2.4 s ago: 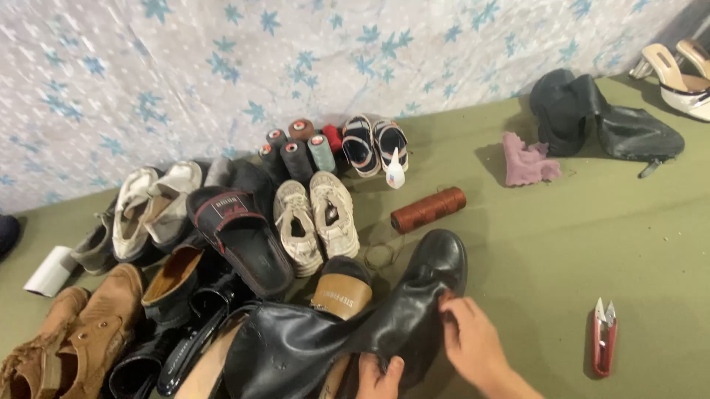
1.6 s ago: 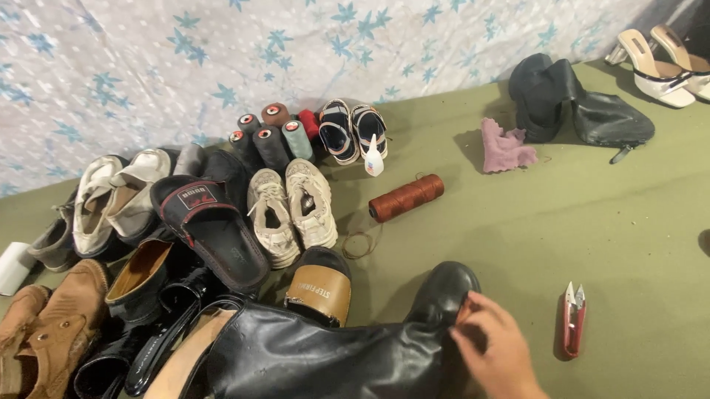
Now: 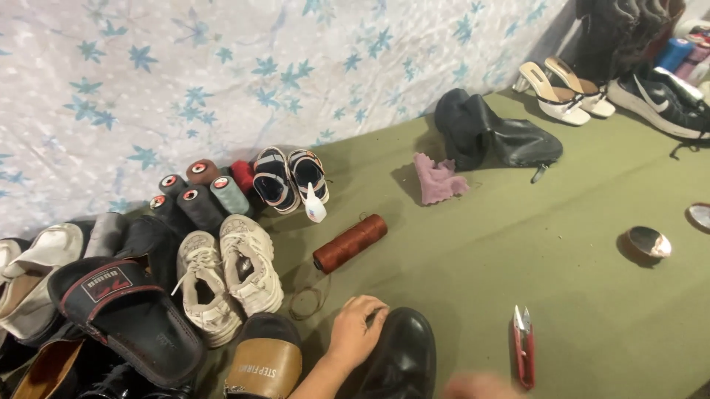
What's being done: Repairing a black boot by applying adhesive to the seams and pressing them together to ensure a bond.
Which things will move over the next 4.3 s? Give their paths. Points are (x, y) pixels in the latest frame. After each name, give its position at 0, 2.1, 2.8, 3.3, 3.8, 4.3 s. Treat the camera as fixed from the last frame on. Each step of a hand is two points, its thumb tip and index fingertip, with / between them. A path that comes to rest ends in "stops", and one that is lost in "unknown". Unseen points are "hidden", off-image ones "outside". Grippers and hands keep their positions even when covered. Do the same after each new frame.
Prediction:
tall black leather boot: (397, 366) (407, 353) outside outside outside outside
small reddish-brown cloth: hidden (607, 210) (436, 364) (432, 377) (430, 373) (426, 382)
left hand: (384, 313)/(384, 310) (383, 317)/(379, 321) outside/(404, 353) (383, 398)/(400, 350) stops
right hand: (503, 376)/(485, 369) (614, 224)/(614, 217) (449, 378)/(444, 359) (441, 392)/(432, 379) (438, 388)/(430, 378) (436, 394)/(430, 383)

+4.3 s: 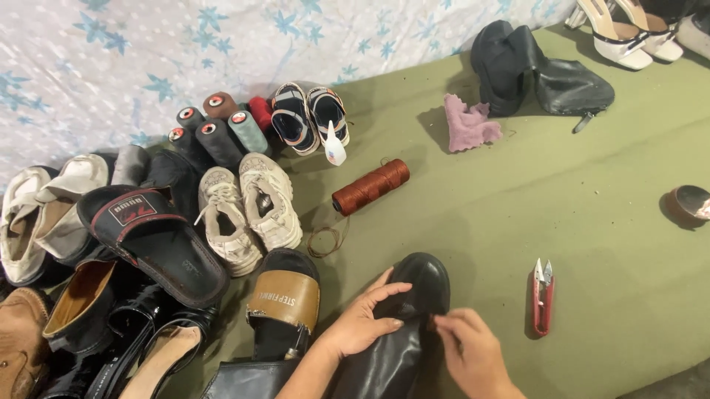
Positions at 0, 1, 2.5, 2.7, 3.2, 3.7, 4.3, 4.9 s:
tall black leather boot: (394, 347) (396, 356) (393, 361) (393, 359) (397, 353) (391, 358) (390, 365) (409, 337)
small reddish-brown cloth: (434, 321) (425, 342) (432, 332) (434, 332) (434, 343) (432, 344) (444, 322) (453, 318)
left hand: (392, 329)/(409, 288) (394, 331)/(409, 292) (394, 333)/(408, 292) (396, 333)/(409, 291) (395, 335)/(409, 296) (394, 336)/(406, 296) (397, 338)/(408, 297) (438, 381)/(441, 332)
right hand: (442, 332)/(437, 322) (429, 352)/(426, 344) (437, 346)/(431, 335) (444, 345)/(436, 338) (439, 355)/(436, 350) (436, 355)/(432, 347) (456, 338)/(447, 321) (461, 332)/(457, 313)

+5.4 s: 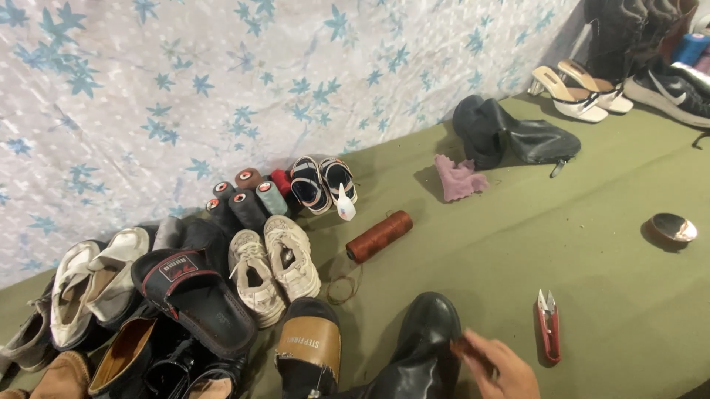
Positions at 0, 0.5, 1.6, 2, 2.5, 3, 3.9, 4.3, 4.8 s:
tall black leather boot: (413, 366) (413, 366) (443, 359) (443, 347) (441, 339) (437, 349) (426, 359) (422, 354) (421, 352)
small reddish-brown cloth: (457, 345) (455, 335) (455, 333) (458, 360) (454, 360) (460, 380) (455, 363) stops
right hand: (465, 365)/(461, 340) (467, 359)/(456, 338) (462, 353)/(458, 331) (463, 377)/(456, 364) (463, 378)/(454, 357) (467, 383)/(460, 371) (465, 377)/(456, 359) (456, 378)/(453, 361) (462, 363)/(462, 359)

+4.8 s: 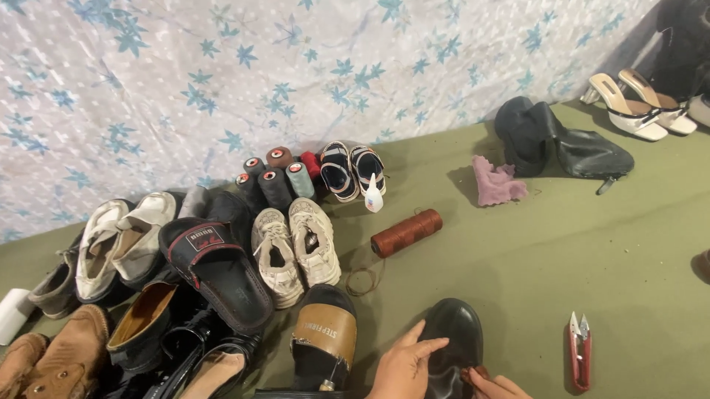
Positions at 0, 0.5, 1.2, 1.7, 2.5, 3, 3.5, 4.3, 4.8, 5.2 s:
tall black leather boot: (446, 364) (446, 366) (452, 369) (452, 377) (449, 381) (438, 388) (447, 359) stops
small reddish-brown cloth: (475, 375) (473, 382) (471, 366) (475, 362) (470, 380) (463, 392) (466, 368) (456, 371) stops
left hand: (424, 359)/(443, 348) (423, 362)/(442, 351) (425, 362)/(446, 349) (426, 360)/(444, 345) (427, 358)/(442, 347) (423, 359)/(438, 344) (454, 391)/(455, 365) (449, 388)/(450, 366) (422, 364)/(419, 334) outside/(435, 359)
right hand: (478, 377)/(478, 373) (478, 383)/(471, 381) (472, 382)/(473, 376) (479, 374)/(478, 366) (478, 386)/(476, 381) (473, 397)/(467, 395) (470, 387)/(470, 336) (463, 396)/(451, 358) outside/(478, 338) outside/(469, 379)

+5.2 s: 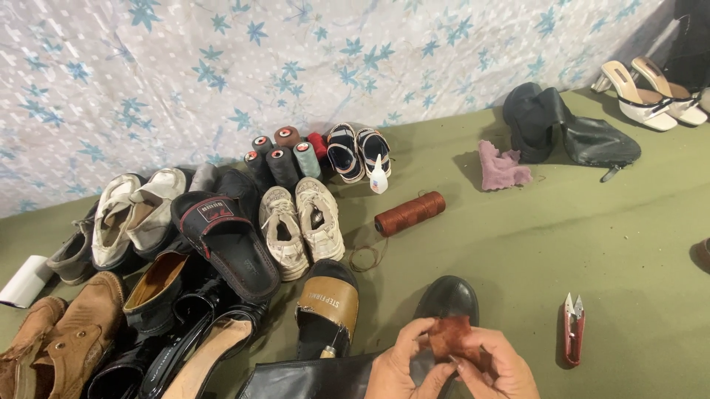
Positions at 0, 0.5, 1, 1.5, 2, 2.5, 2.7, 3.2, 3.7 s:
small reddish-brown cloth: (450, 337) (448, 349) (445, 348) (452, 361) (453, 361) (453, 363) (441, 358) (449, 348) (459, 360)
left hand: (449, 370)/(431, 323) (439, 371)/(437, 345) (443, 366)/(445, 355) (440, 365)/(436, 358) (441, 376)/(441, 359) (441, 374)/(445, 366) (438, 363)/(438, 361) (433, 370)/(446, 351) (455, 373)/(452, 359)
right hand: (460, 368)/(463, 346) (454, 381)/(445, 346) (451, 374)/(448, 359) (455, 375)/(461, 358) (463, 383)/(460, 349) (461, 372)/(461, 369) (454, 380)/(445, 362) (450, 366)/(453, 344) (469, 367)/(459, 360)

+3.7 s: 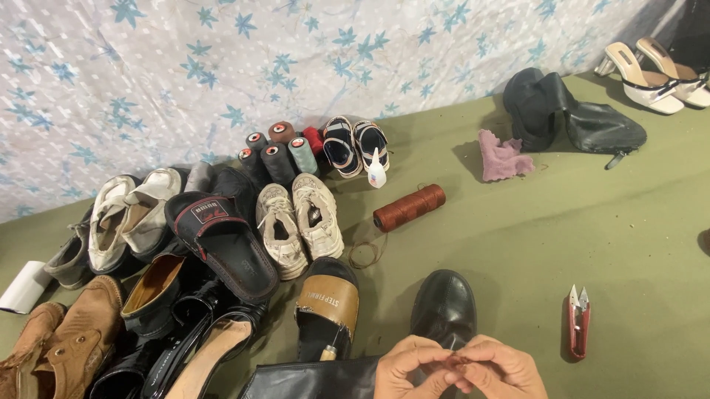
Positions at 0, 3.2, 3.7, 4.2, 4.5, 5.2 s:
tall black leather boot: (443, 321) (443, 321) (443, 321) (443, 321) (450, 344) (446, 357)
small reddish-brown cloth: (457, 361) outside outside (554, 283) (483, 319) (459, 313)
right hand: (468, 368)/(458, 361) outside outside (564, 287)/(562, 275) (494, 328)/(491, 320) (469, 318)/(459, 311)

